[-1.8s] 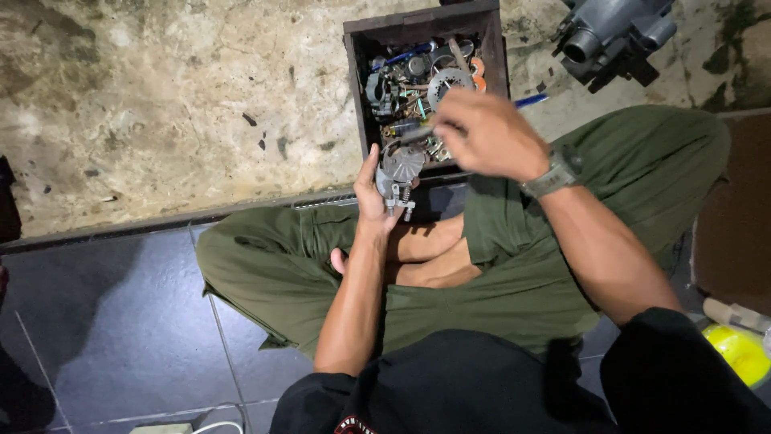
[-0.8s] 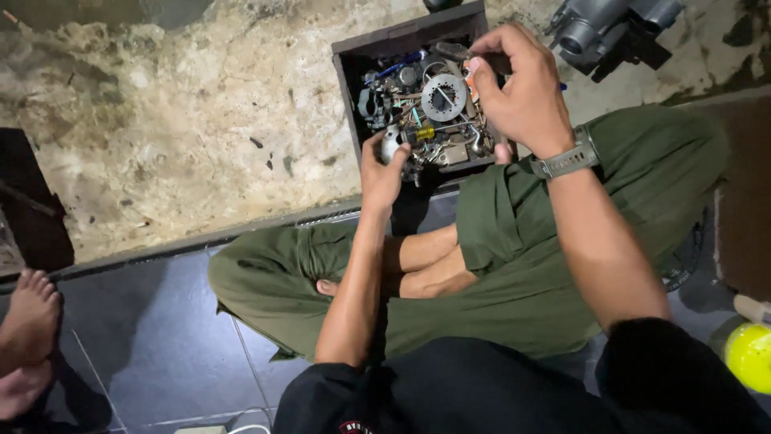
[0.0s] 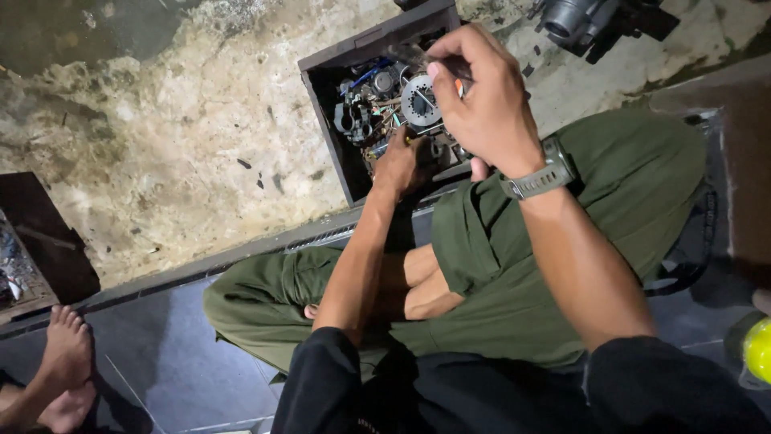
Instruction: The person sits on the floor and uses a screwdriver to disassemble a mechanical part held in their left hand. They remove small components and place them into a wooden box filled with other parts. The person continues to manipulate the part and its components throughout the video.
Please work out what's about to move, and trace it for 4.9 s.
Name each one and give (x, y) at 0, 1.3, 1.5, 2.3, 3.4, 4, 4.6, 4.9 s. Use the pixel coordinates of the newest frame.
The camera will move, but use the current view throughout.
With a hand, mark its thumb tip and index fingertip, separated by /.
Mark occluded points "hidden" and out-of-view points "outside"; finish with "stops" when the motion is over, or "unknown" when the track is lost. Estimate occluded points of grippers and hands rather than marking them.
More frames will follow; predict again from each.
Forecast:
small dark brush: (424, 60) (457, 17) (429, 45) (350, 154) (366, 131) (377, 128) (367, 135) (362, 142)
toothed metal ring plate: (423, 101) (404, 94) (378, 142) (360, 178) (352, 165) (351, 163) (367, 163) (367, 162)
left hand: (424, 159)/(425, 140) (428, 95)/(399, 64) (348, 140)/(386, 117) (322, 173)/(354, 155) (314, 168)/(337, 143) (322, 171)/(331, 139) (330, 165)/(352, 124) (334, 165)/(357, 139)
right hand: (437, 65)/(437, 56) (468, 30)/(470, 21) (445, 52)/(443, 46) (358, 163)/(361, 162) (375, 133)/(378, 135) (388, 133)/(384, 128) (373, 139)/(380, 139) (370, 154)/(376, 154)

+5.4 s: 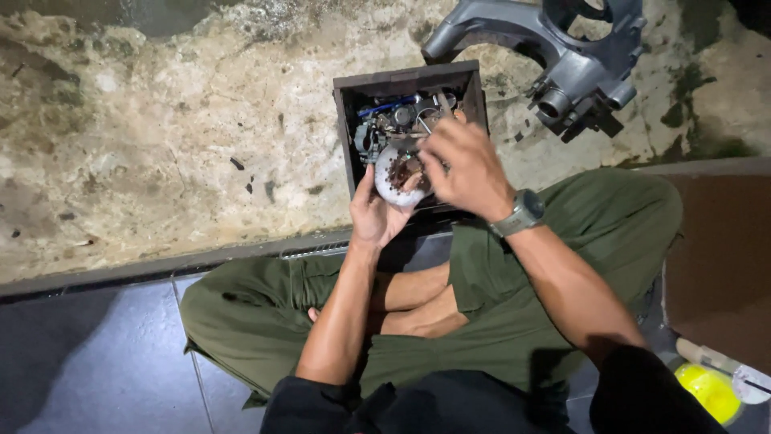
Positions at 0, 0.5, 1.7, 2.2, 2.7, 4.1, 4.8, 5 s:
small dark brush: (417, 146) (422, 146) (419, 159) (409, 174) (406, 175) (412, 167) (410, 170) (391, 183)
toothed metal ring plate: (405, 174) (391, 171) (371, 169) (371, 169) (375, 170) (372, 169) stops
left hand: (367, 160)/(403, 149) (348, 151)/(393, 141) (326, 155)/(369, 129) (328, 157)/(367, 128) (331, 157)/(374, 129) (329, 157)/(368, 128) (328, 162)/(363, 130) (325, 163)/(357, 128)
right hand: (423, 154)/(426, 156) (428, 154)/(432, 155) (429, 166)/(431, 166) (426, 181)/(422, 179) (429, 177)/(417, 179) (439, 166)/(422, 170) (429, 169)/(426, 171) (406, 187)/(402, 195)

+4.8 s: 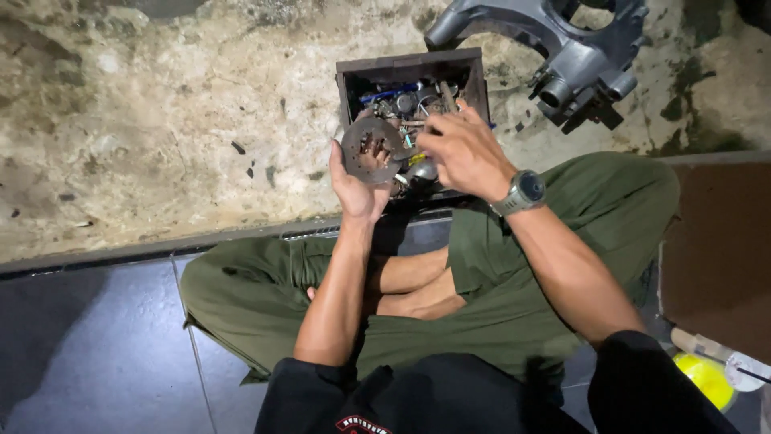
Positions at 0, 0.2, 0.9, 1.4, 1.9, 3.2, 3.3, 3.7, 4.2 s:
small dark brush: (412, 152) (393, 163) (402, 190) (440, 244) (497, 256) (473, 106) (480, 104) (464, 135) (483, 124)
toothed metal ring plate: (372, 151) (369, 148) (362, 163) (379, 203) (410, 210) (414, 93) (415, 100) (417, 97) (420, 105)
left hand: (331, 141)/(366, 111) (328, 142)/(360, 108) (299, 173)/(333, 108) (295, 223)/(348, 135) (313, 222)/(362, 132) (340, 94)/(374, 9) (344, 102)/(376, 15) (344, 104)/(381, 11) (345, 105)/(393, 18)
right hand: (431, 151)/(429, 153) (409, 168)/(405, 176) (431, 195)/(419, 197) (483, 242)/(462, 245) (544, 261)/(531, 261) (494, 126)/(488, 121) (500, 121)/(496, 113) (482, 154)/(477, 151) (500, 140)/(503, 141)

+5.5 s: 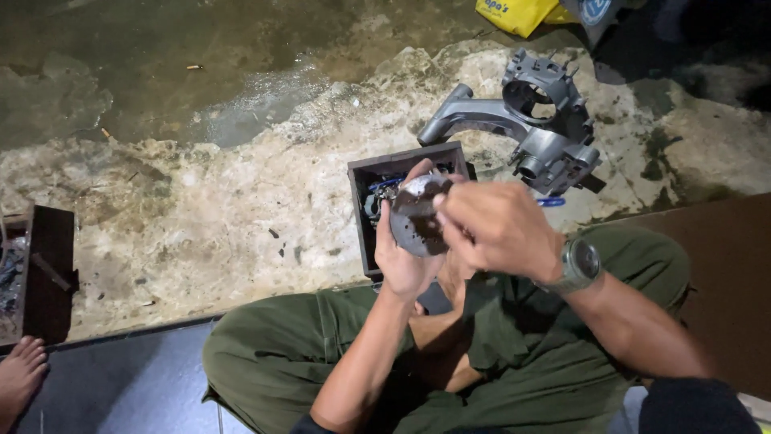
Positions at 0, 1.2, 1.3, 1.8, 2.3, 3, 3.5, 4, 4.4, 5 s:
small dark brush: (431, 207) (428, 210) (440, 194) (445, 194) (444, 193) (443, 193) (443, 195) (439, 200) (452, 185) (504, 153)
toothed metal ring plate: (424, 215) (427, 224) (418, 220) (420, 220) (422, 220) (423, 222) (425, 223) (428, 225) (422, 222) (397, 216)
left hand: (383, 202)/(428, 161) (377, 210)/(433, 167) (362, 211)/(414, 166) (368, 211)/(416, 180) (374, 216)/(415, 192) (371, 212)/(420, 200) (375, 212)/(425, 199) (381, 215)/(429, 200) (372, 209)/(427, 199) (341, 204)/(401, 174)
right hand: (441, 216)/(461, 230) (435, 214)/(443, 224) (449, 201)/(455, 214) (452, 204)/(461, 213) (454, 202)/(466, 214) (455, 202)/(464, 214) (452, 207)/(465, 218) (450, 207)/(465, 225) (459, 198)/(474, 212) (513, 166)/(514, 165)

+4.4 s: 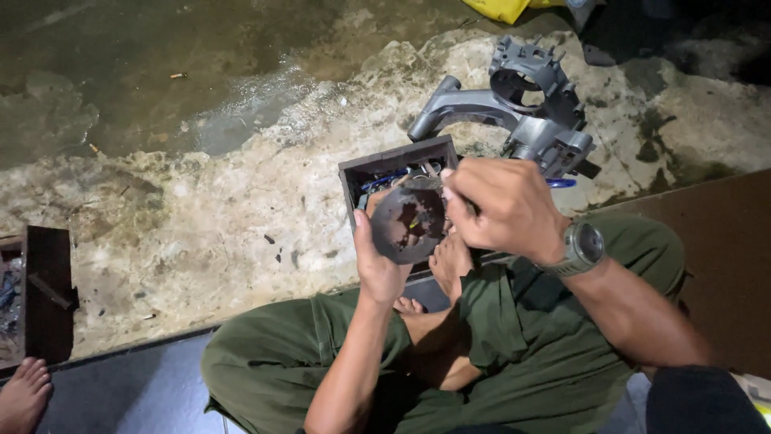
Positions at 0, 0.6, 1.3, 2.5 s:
small dark brush: (437, 183) (488, 147) (466, 163) (436, 183)
toothed metal ring plate: (408, 223) (384, 218) (389, 194) (420, 216)
left hand: (357, 213)/(413, 199) (326, 209)/(386, 174) (331, 197)/(385, 182) (383, 200)/(420, 167)
right hand: (445, 195)/(461, 209) (498, 159)/(499, 158) (477, 167)/(476, 157) (447, 184)/(447, 192)

